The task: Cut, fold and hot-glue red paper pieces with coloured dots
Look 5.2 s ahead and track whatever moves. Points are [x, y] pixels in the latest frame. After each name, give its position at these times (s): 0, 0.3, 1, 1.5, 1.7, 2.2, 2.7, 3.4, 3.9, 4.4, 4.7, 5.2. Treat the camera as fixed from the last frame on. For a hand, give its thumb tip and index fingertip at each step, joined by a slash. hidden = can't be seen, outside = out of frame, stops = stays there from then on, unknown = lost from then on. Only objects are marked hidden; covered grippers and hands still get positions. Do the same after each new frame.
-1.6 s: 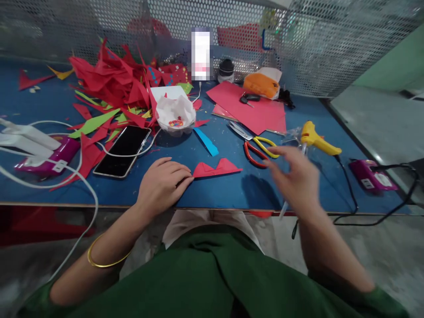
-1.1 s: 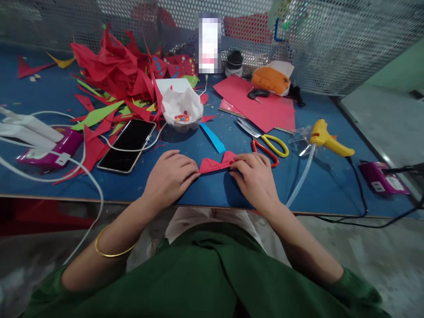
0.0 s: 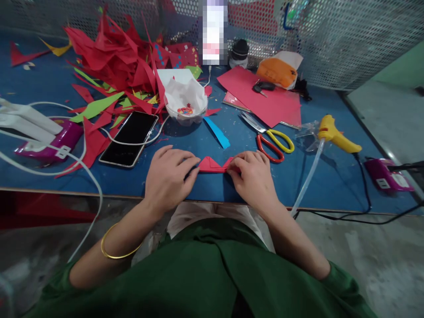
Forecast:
folded red paper cutout: [216, 166] [218, 165] [222, 166] [222, 166] [222, 165] [222, 167] [222, 167] [257, 136] [245, 133] [243, 133] [247, 118] [245, 123]
left hand: [198, 169]/[201, 166] [219, 191]/[219, 174] [229, 201]/[222, 172] [231, 200]/[224, 172] [227, 195]/[224, 173] [204, 187]/[203, 169] [214, 161]/[210, 166] [252, 125]/[251, 115] [239, 126]/[239, 132] [238, 125]/[237, 132] [236, 114]/[233, 125] [246, 119]/[241, 128]
right hand: [231, 168]/[228, 171] [231, 167]/[229, 171] [232, 193]/[228, 173] [240, 193]/[244, 169] [229, 200]/[232, 171] [237, 195]/[242, 172] [229, 172]/[229, 174] [271, 125]/[262, 132] [247, 122]/[244, 131] [248, 121]/[247, 131] [268, 100]/[266, 110] [259, 104]/[259, 115]

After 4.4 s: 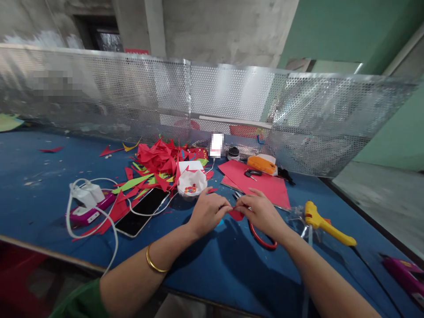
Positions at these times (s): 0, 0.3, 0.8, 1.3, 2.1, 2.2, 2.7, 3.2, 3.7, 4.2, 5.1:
folded red paper cutout: [235, 214] [237, 202] [234, 207] [248, 198] [244, 194] [245, 195] [246, 192] [230, 202] [236, 222] [232, 240] [232, 239]
left hand: [230, 207]/[230, 212] [228, 199]/[226, 206] [235, 204]/[232, 210] [233, 201]/[228, 210] [229, 195]/[226, 205] [227, 189]/[226, 204] [226, 191]/[225, 193] [230, 201]/[226, 204] [236, 221]/[230, 223] [224, 240]/[228, 243] [229, 252]/[227, 260]
right hand: [238, 204]/[238, 213] [250, 191]/[251, 197] [240, 196]/[244, 202] [259, 186]/[266, 192] [259, 181]/[258, 188] [257, 185]/[258, 188] [257, 184]/[256, 188] [241, 217]/[229, 211] [250, 254]/[248, 242] [235, 260]/[231, 260] [238, 256]/[237, 260]

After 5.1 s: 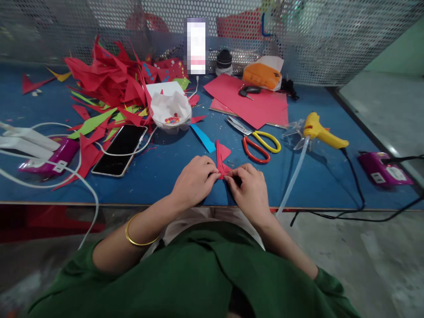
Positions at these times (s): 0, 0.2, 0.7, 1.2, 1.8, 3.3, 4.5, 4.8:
folded red paper cutout: [222, 163] [222, 161] [222, 161] [223, 162] [223, 162] [218, 162] [218, 168] [217, 170]
left hand: [219, 173]/[217, 180] [218, 173]/[216, 177] [224, 186]/[224, 178] [224, 198]/[223, 178] [223, 199]/[225, 178] [209, 180]/[213, 177] [217, 178]/[219, 180] [214, 185]/[215, 185]
right hand: [228, 175]/[227, 178] [228, 175]/[228, 178] [230, 175]/[229, 178] [231, 192]/[222, 178] [229, 197]/[225, 180] [226, 173]/[222, 174] [238, 180]/[232, 172] [227, 186]/[223, 187]

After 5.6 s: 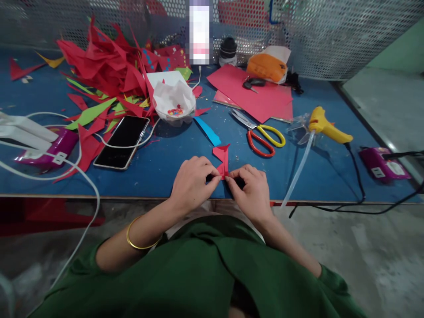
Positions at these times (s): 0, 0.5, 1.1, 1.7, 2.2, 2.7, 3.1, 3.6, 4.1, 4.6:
folded red paper cutout: [223, 163] [223, 162] [223, 160] [223, 160] [221, 162] [220, 113] [207, 106] [214, 107] [214, 108] [229, 112]
left hand: [217, 176]/[217, 178] [217, 174]/[216, 179] [220, 179]/[223, 177] [219, 193]/[224, 180] [213, 165]/[215, 170] [233, 100]/[228, 113] [226, 101]/[224, 109] [231, 122]/[229, 127] [227, 111]/[224, 124] [230, 122]/[222, 128]
right hand: [228, 176]/[229, 181] [228, 175]/[229, 177] [230, 175]/[230, 166] [232, 196]/[222, 177] [226, 184]/[219, 179] [236, 123]/[224, 122] [226, 107]/[225, 117] [232, 113]/[232, 122] [233, 112]/[232, 121] [246, 98]/[246, 87]

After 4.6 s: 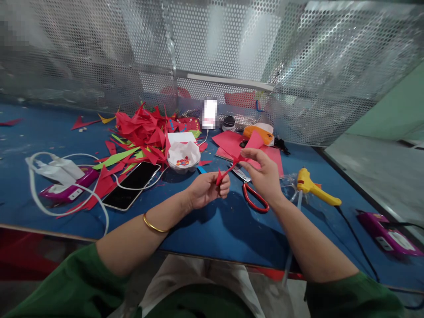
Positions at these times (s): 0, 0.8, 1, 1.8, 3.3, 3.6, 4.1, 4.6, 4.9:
yellow hot glue gun: [311, 186] [311, 186] [311, 186] [311, 186] [336, 159] [280, 155] [241, 174] [238, 183] [237, 183]
folded red paper cutout: [227, 170] [231, 168] [232, 168] [222, 182] [207, 180] [202, 179] stops
left hand: [227, 179]/[221, 184] [213, 154]/[220, 170] [224, 164]/[219, 173] [229, 175]/[228, 180] [212, 173]/[214, 175] [209, 171]/[210, 174] [204, 171]/[207, 173] stops
right hand: [241, 162]/[240, 154] [245, 161]/[246, 158] [244, 162]/[246, 159] [240, 168]/[238, 165] [317, 171]/[317, 169] [265, 158]/[263, 161] [230, 178]/[227, 178] [226, 189]/[226, 191] [225, 188]/[228, 193]

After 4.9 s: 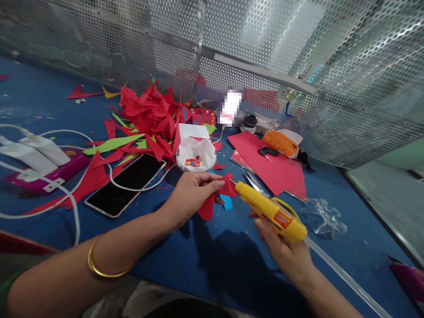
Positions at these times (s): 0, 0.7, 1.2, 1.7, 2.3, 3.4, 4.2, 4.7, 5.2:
yellow hot glue gun: [272, 213] [271, 214] [271, 214] [271, 214] [269, 214] [340, 201] [326, 217] stops
folded red paper cutout: [219, 193] [220, 193] [219, 194] [219, 194] [219, 192] [215, 180] [177, 147] [179, 151] [193, 167]
white paper bowl of coloured dots: [196, 155] [196, 155] [196, 155] [196, 155] [196, 155] [196, 155] [196, 155] [197, 166] [205, 192]
left hand: [225, 182]/[229, 185] [225, 183]/[230, 185] [227, 182]/[230, 186] [227, 182]/[229, 186] [226, 182]/[229, 186] [224, 169]/[223, 168] [179, 137]/[181, 135] [181, 141]/[184, 141] [201, 158]/[201, 161]
right hand: [252, 216]/[253, 220] [251, 216]/[257, 226] [252, 216]/[256, 224] [253, 216]/[255, 222] [252, 215]/[257, 223] [336, 213]/[338, 207] [286, 179]/[280, 166] [207, 177]/[209, 183] [222, 194]/[210, 194]

